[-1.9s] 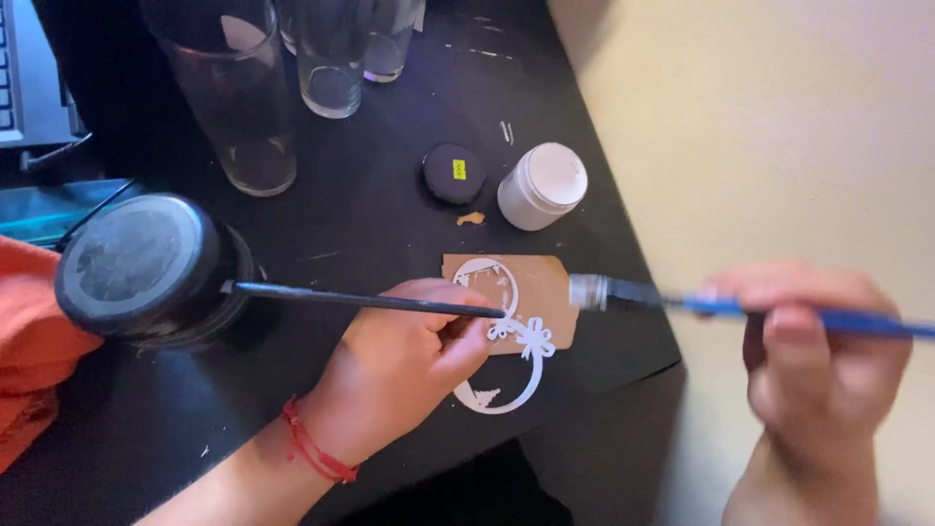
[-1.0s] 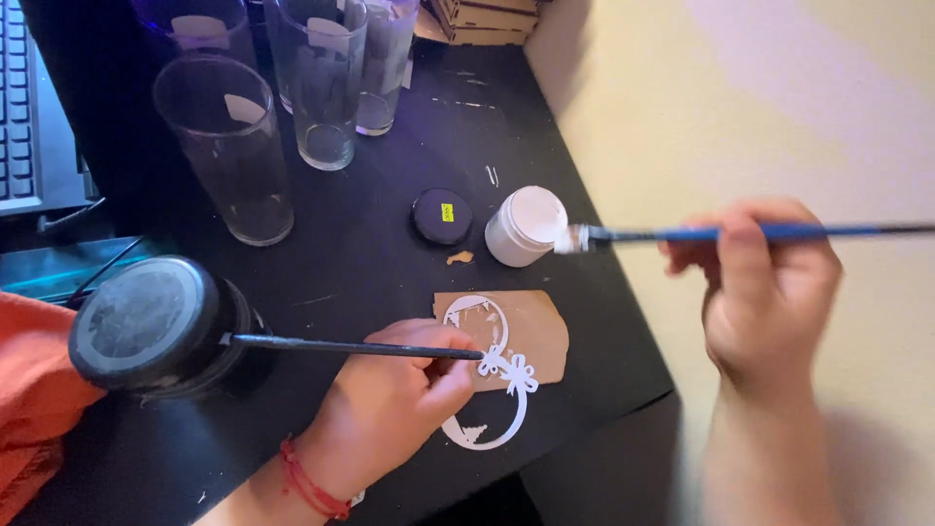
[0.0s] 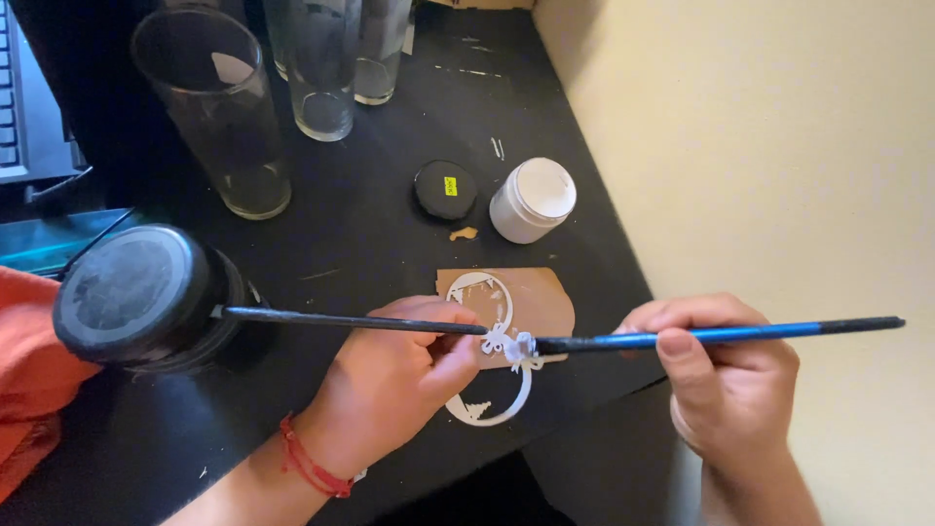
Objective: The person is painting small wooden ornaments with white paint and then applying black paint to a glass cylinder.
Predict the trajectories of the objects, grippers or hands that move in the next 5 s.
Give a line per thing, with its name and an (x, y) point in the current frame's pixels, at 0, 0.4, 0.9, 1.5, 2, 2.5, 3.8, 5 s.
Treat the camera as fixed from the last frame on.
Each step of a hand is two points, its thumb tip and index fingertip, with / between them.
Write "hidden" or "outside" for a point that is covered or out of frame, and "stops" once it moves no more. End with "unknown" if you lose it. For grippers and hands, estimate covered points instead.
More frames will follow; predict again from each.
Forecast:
blue-handled paintbrush: (709, 336) (733, 316) (737, 352) (732, 329) (731, 317) (736, 350) (751, 363) (801, 347)
white ring ornament with bow: (488, 381) (488, 383) (486, 384) (489, 391) (489, 392) (490, 395) (512, 389) (549, 311)
left hand: (467, 339)/(475, 354) (473, 340)/(481, 347) (469, 336)/(477, 346) (472, 340)/(478, 358) (472, 342)/(472, 363) (473, 345)/(471, 371) (498, 350)/(507, 346) (537, 279)/(549, 267)
right hand: (666, 330)/(654, 335) (696, 299)/(679, 308) (687, 348)/(676, 352) (697, 319)/(687, 332) (716, 301)/(703, 309) (749, 336)/(734, 338) (782, 356)/(746, 356) (801, 336)/(778, 334)

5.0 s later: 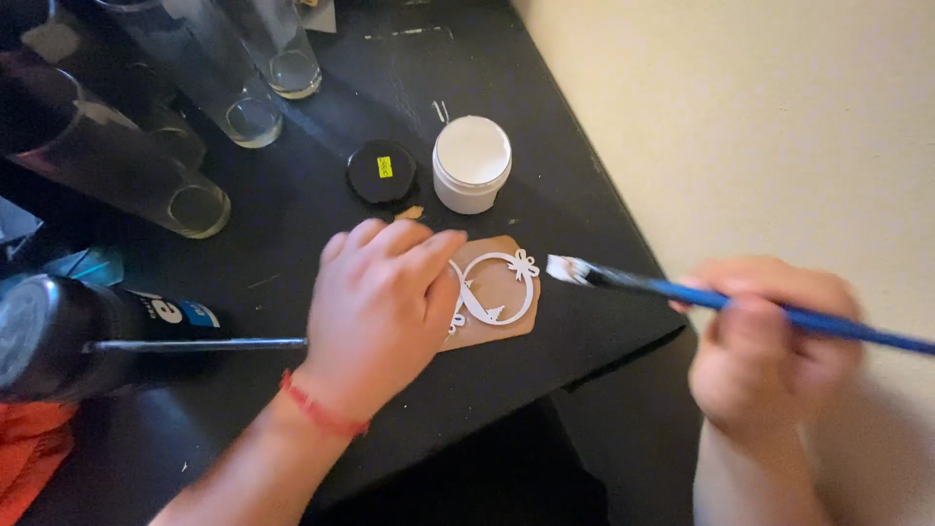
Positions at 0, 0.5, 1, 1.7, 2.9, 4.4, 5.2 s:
blue-handled paintbrush: (752, 307) (690, 271) (681, 272) (689, 277) (620, 230) (611, 255) (621, 257)
left hand: (439, 262)/(461, 245) (450, 316)/(437, 336) (460, 323)/(451, 329) (460, 315)/(455, 322) (466, 321)/(473, 282) (464, 314)/(466, 279) (466, 317)/(463, 293)
right hand: (746, 294)/(729, 291) (654, 256)/(653, 254) (654, 257)/(651, 258) (658, 261)/(654, 263) (576, 220)/(568, 232) (581, 255)/(586, 250) (581, 255)/(587, 256)

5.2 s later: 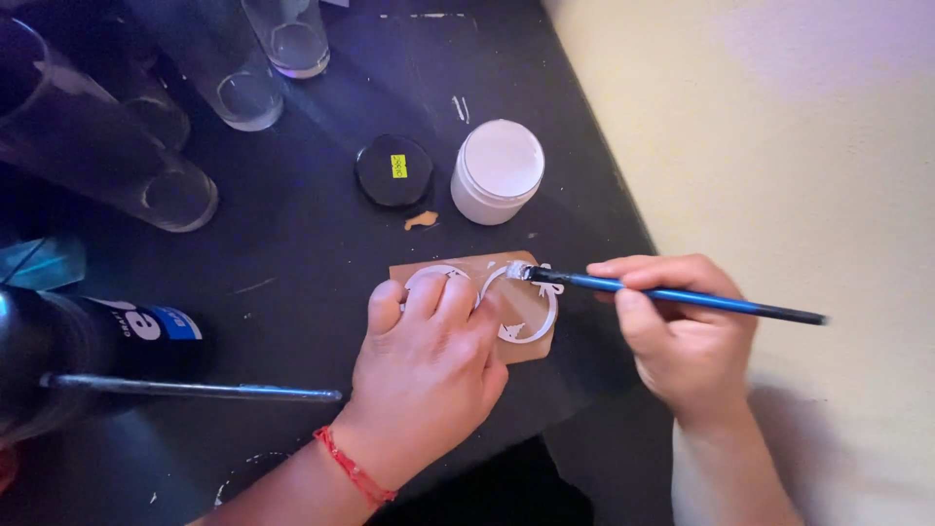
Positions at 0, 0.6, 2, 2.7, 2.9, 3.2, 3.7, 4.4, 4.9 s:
blue-handled paintbrush: (666, 294) (733, 307) (625, 293) (652, 273) (625, 283) (655, 275) (643, 281) (666, 303) (623, 307)
left hand: (486, 343)/(485, 317) (485, 341)/(481, 328) (436, 330)/(429, 338) (436, 329)/(422, 341) (440, 330)/(427, 339) (441, 331)/(425, 348) stops
right hand: (621, 286)/(627, 288) (682, 290)/(691, 293) (590, 290)/(596, 290) (627, 257)/(634, 269) (596, 265)/(603, 285) (647, 254)/(644, 271) (626, 261)/(630, 278) (656, 281)/(646, 300) (596, 288)/(590, 300)

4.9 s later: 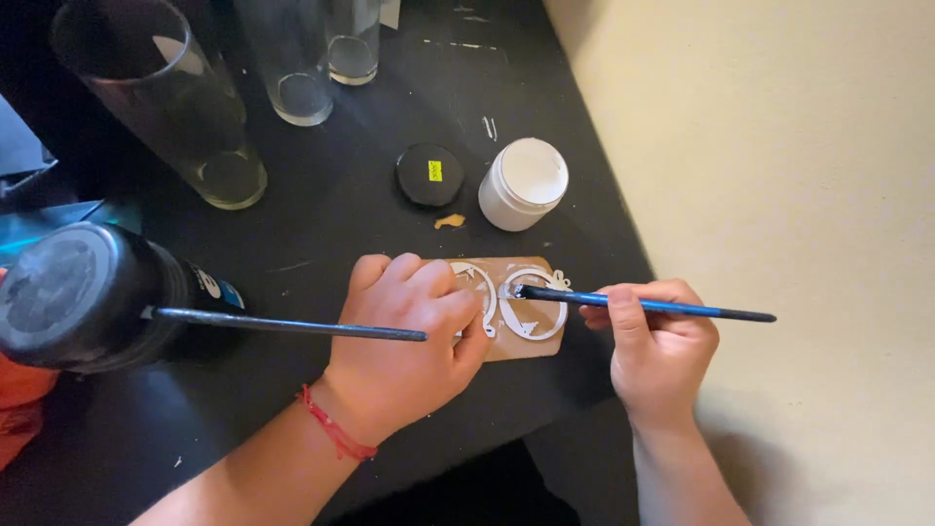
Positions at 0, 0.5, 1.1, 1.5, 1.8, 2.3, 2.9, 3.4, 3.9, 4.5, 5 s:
blue-handled paintbrush: (640, 304) (680, 306) (670, 304) (673, 399) (663, 410) (656, 356) (726, 290) (537, 248) (606, 175) (676, 362) (707, 439)
white paint jar: (523, 184) (523, 184) (523, 184) (523, 184) (523, 184) (523, 184) (523, 184) (524, 187) (529, 112) stops
left hand: (481, 308)/(462, 326) (478, 309)/(465, 317) (482, 313)/(472, 320) (465, 328)/(461, 353) outside (419, 466)/(418, 451) (439, 382)/(424, 376) (462, 406)/(454, 403) (440, 374)/(449, 387) (469, 199)/(432, 141) (426, 335)/(446, 286)
right hand: (618, 285)/(609, 298) (673, 285)/(663, 298) (682, 291)/(670, 299) (665, 460)/(671, 444) (659, 451)/(645, 433) (663, 419)/(628, 391) (681, 330)/(679, 280) (571, 281)/(522, 245) (610, 195)/(589, 154) (685, 384)/(664, 346) (671, 425)/(661, 391)

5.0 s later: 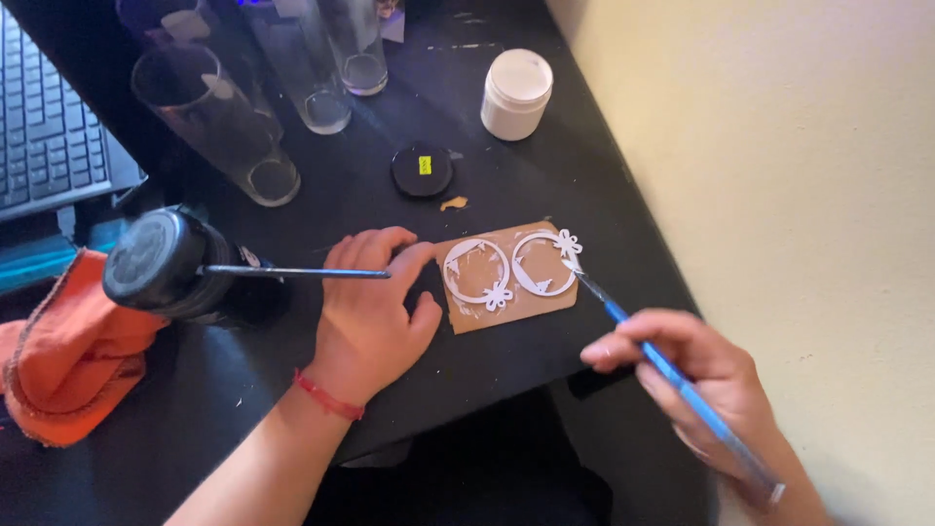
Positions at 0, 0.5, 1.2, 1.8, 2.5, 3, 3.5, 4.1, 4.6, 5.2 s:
blue-handled paintbrush: (669, 373) (591, 332) (583, 343) (580, 347) (544, 259) (527, 242) (526, 246) (531, 272) (547, 251) (581, 311)
left hand: (418, 294)/(432, 251) (435, 299)/(449, 258) (451, 305)/(450, 263) stops
right hand: (637, 363)/(624, 331) (558, 320)/(552, 300) (551, 331)/(543, 317) (545, 338)/(537, 326) (511, 271)/(504, 269) (500, 256)/(496, 257) (499, 262)/(495, 261) (502, 280)/(495, 273) (514, 265)/(509, 264) (535, 310)/(529, 303)

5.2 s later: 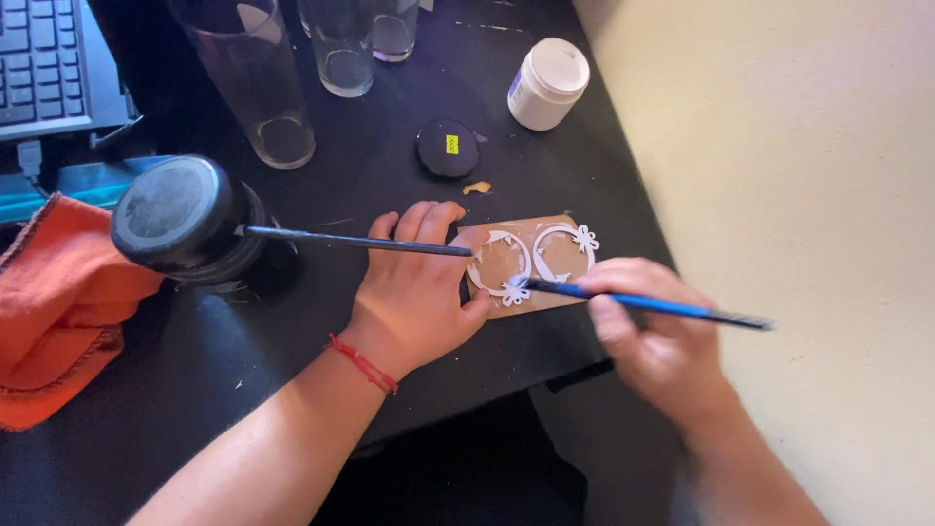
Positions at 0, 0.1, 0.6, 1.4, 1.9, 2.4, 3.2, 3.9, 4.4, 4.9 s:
blue-handled paintbrush: (640, 302) (628, 312) (675, 306) (718, 318) (669, 294) (688, 319) (661, 288) (613, 213) (559, 109) (550, 13)
white paint jar: (548, 85) (548, 85) (548, 85) (548, 85) (548, 85) (548, 85) (582, 235) (522, 397) (505, 361) (517, 328)
brown cardboard piece: (524, 266) (524, 266) (524, 266) (524, 266) (524, 266) (524, 266) (583, 254) (517, 172) (495, 82) (499, 1)
white ring ornament with bow: (498, 264) (498, 264) (498, 264) (498, 264) (498, 264) (498, 264) (497, 216) (497, 173) (468, 74) outside
white ring ornament with bow: (564, 256) (564, 256) (564, 256) (564, 256) (564, 256) (564, 256) (585, 236) (550, 154) (528, 76) outside
left hand: (480, 292)/(480, 241) (478, 292)/(480, 241) (479, 290)/(482, 240) (484, 295)/(481, 285) (503, 291)/(490, 299) (572, 236)/(552, 148) (619, 278)/(608, 155) (539, 434)/(545, 341) (481, 384)/(505, 313) (502, 339)/(509, 290)
right hand: (592, 299)/(583, 292) (587, 307)/(578, 306) (626, 300)/(614, 297) (703, 359)/(698, 346) (650, 345)/(679, 326) (670, 350)/(659, 340) (640, 292)/(626, 323) (603, 205)/(580, 219) (553, 101)/(529, 115) (543, 7)/(520, 18)

